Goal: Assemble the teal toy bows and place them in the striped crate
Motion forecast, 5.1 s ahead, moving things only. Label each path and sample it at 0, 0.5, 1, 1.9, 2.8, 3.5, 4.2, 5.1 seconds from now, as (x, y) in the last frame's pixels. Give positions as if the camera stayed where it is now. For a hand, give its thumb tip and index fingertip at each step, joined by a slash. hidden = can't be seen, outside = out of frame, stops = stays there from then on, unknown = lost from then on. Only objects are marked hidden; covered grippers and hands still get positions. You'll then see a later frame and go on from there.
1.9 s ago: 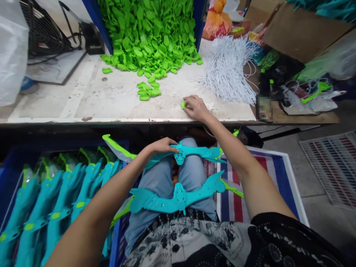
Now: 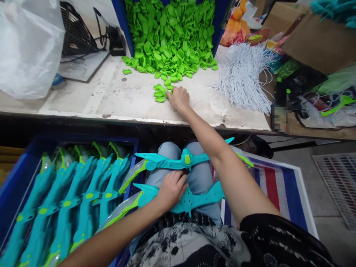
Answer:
teal toy bow with green tips: (186, 199) (188, 192) (192, 185) (192, 188) (192, 184) (192, 197) (193, 199) (193, 192)
small green plastic cap: (169, 91) (179, 98) (194, 114) (193, 189) (193, 183) hidden hidden hidden
small green plastic cap: hidden hidden hidden hidden (169, 97) (197, 113) (194, 198) hidden
left hand: (187, 184)/(188, 174) (189, 190)/(184, 177) (193, 179)/(191, 179) (197, 183)/(191, 183) (184, 190)/(191, 178) (194, 196)/(188, 196) (196, 194)/(191, 196) (196, 200)/(193, 193)
right hand: (165, 91)/(171, 92) (181, 97)/(179, 97) (191, 117)/(189, 114) (194, 191)/(193, 179) (169, 98)/(169, 96) (197, 114)/(197, 112) (198, 206)/(193, 200) (189, 205)/(192, 181)

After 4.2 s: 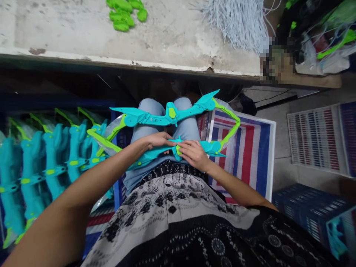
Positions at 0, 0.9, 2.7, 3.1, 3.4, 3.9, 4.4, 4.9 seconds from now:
teal toy bow with green tips: (177, 151) (178, 146) (173, 140) stops
white bowstring: hidden hidden hidden hidden (270, 87) (266, 113) (251, 111) (249, 110)
white bowstring: hidden hidden hidden hidden (254, 92) (250, 114) (241, 112) (238, 111)
left hand: (179, 146)/(176, 149) (181, 152)/(178, 148) (171, 119)/(166, 109) (170, 120)/(165, 109) (170, 120)/(165, 108) (221, 148)/(219, 147) (228, 144)/(228, 146) (231, 145)/(227, 147)
right hand: (182, 156)/(178, 152) (175, 158)/(176, 137) (248, 32)/(247, 30) unknown

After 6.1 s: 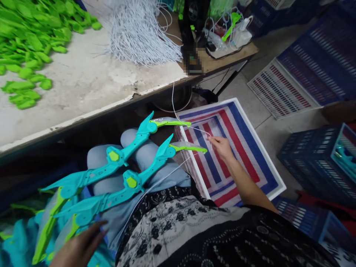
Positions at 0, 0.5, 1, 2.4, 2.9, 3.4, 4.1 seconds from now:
teal toy bow with green tips: (115, 158) (115, 158) (115, 158) (115, 158) (115, 158) (115, 158) (123, 150)
white bowstring: (179, 119) (181, 107) (169, 117) (170, 133) hidden hidden (129, 181)
left hand: (115, 216)/(116, 208) (160, 168)/(162, 165) (183, 133)/(185, 131) (158, 138)/(158, 141) unknown
right hand: (207, 137)/(205, 139) (194, 123)/(192, 125) (192, 125)/(190, 127) (188, 128)/(190, 114) (198, 93)/(198, 77) (181, 74)/(178, 54) (65, 188)/(47, 193)

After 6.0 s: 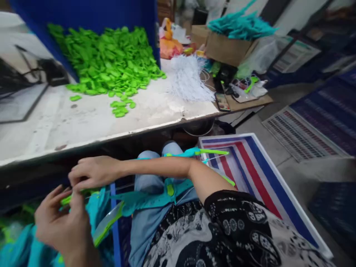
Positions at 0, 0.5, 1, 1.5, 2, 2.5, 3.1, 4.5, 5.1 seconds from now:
teal toy bow with green tips: (169, 156) (171, 157) (170, 160) (162, 167) (163, 164) (168, 166) (170, 169) stops
teal toy bow with green tips: (170, 192) (170, 192) (170, 192) (170, 192) (170, 192) (170, 192) (175, 197) (180, 199) (180, 199)
white bowstring: (185, 195) hidden hidden hidden hidden hidden hidden (167, 235) (171, 228)
white bowstring: hidden (175, 167) (169, 166) (149, 183) (150, 178) (160, 185) (161, 228) stops
right hand: (75, 184)/(82, 181) (72, 197)/(71, 208) (68, 197)/(73, 197) (66, 197)/(52, 199) (67, 189)/(63, 193) (93, 180)/(96, 184) (115, 225)/(101, 223) (131, 232)/(115, 225) (128, 237)/(115, 228)

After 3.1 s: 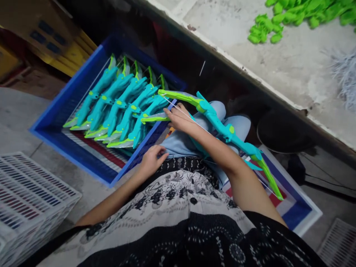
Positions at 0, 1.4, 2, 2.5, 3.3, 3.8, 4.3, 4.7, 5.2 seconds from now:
teal toy bow with green tips: (206, 152) (210, 158) (208, 158) (209, 170) (222, 170) (205, 153) (204, 155) (212, 163) (204, 164)
white bowstring: hidden (194, 169) (198, 172) (181, 168) (208, 172) (241, 178) (242, 194) (231, 182) (202, 166)
left hand: (168, 154)/(166, 152) (171, 108)/(171, 110) (173, 107)/(171, 98) (164, 109)/(164, 104) (182, 83)/(179, 89) (174, 76)/(172, 81) (176, 80)/(171, 86) (181, 89)/(178, 88) unknown
right hand: (167, 121)/(162, 111) (180, 134)/(174, 120) (176, 135)/(171, 122) (164, 108)/(164, 108) (170, 93)/(168, 100) (180, 80)/(177, 88) (177, 84)/(170, 73) (179, 82)/(174, 90) (176, 106)/(174, 106)

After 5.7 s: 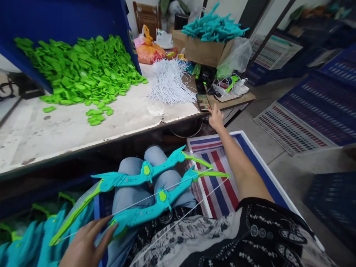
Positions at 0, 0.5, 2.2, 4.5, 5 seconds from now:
teal toy bow with green tips: (147, 172) (147, 172) (58, 66) hidden hidden
white bowstring: (142, 201) (142, 201) (107, 134) hidden hidden
right hand: (210, 112)/(209, 105) (197, 123)/(195, 116) (142, 132)/(148, 114) (190, 155)/(185, 154) (179, 165)/(175, 164)

